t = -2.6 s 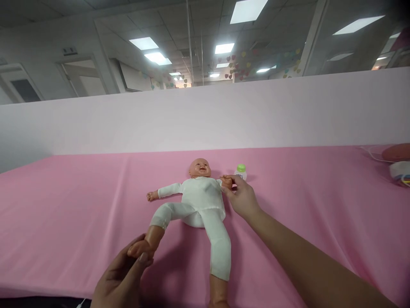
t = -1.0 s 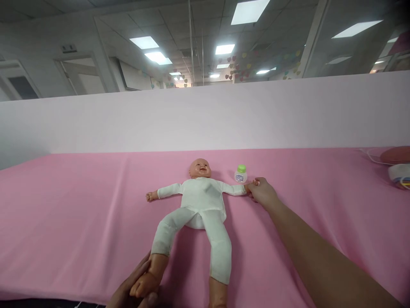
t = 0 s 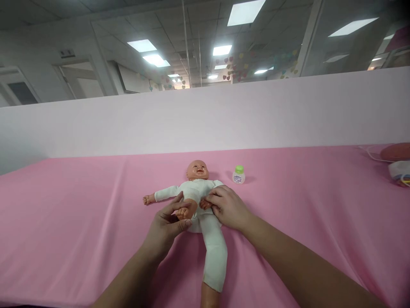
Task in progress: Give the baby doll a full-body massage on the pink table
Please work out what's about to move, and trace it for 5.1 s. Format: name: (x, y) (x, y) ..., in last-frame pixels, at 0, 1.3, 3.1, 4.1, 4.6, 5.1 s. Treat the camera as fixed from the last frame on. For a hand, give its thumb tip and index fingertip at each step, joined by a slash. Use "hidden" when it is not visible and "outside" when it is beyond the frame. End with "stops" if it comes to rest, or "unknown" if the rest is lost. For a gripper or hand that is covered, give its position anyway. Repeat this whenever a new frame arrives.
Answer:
left hand: (192, 219)/(189, 204) (159, 295)/(157, 266) (164, 304)/(163, 279) (193, 238)/(190, 221) unknown
right hand: (214, 204)/(204, 205) (239, 182)/(242, 177) (236, 182)/(242, 173) (216, 201)/(208, 191) (241, 185)/(244, 179) (236, 182)/(239, 178)

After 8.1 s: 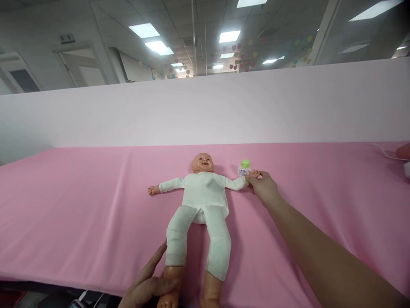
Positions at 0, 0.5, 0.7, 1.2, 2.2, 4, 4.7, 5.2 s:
right hand: (248, 178)/(253, 174) (237, 176)/(244, 167) (227, 184)/(227, 175) (219, 196)/(209, 195) (245, 175)/(254, 165) (241, 174)/(247, 164) (218, 198)/(209, 195) unknown

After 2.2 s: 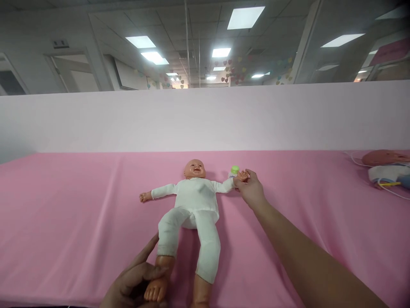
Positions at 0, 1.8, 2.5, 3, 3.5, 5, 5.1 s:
left hand: (163, 293)/(164, 269) (169, 286)/(166, 262) (186, 237)/(184, 221) unknown
right hand: (235, 181)/(243, 172) (230, 180)/(236, 171) (209, 204)/(200, 201) unknown

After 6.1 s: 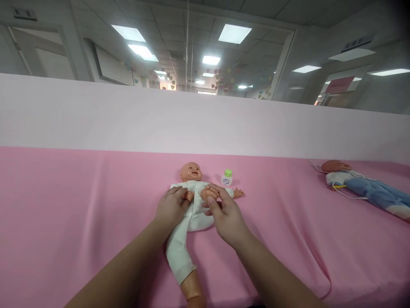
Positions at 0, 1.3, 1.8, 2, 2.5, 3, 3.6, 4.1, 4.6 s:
left hand: (188, 198)/(190, 196) (171, 186)/(169, 182) (187, 201)/(190, 190) (187, 199)/(187, 188) (153, 185)/(156, 186) (187, 194)/(185, 186) (189, 199)/(190, 188) (161, 185)/(161, 184) (171, 185)/(170, 183)
right hand: (209, 197)/(207, 186) (225, 288)/(218, 259) (207, 226)/(206, 209) (210, 234)/(210, 215) outside/(219, 278) (220, 290)/(217, 257) (212, 223)/(210, 208) outside/(224, 272) outside/(221, 272)

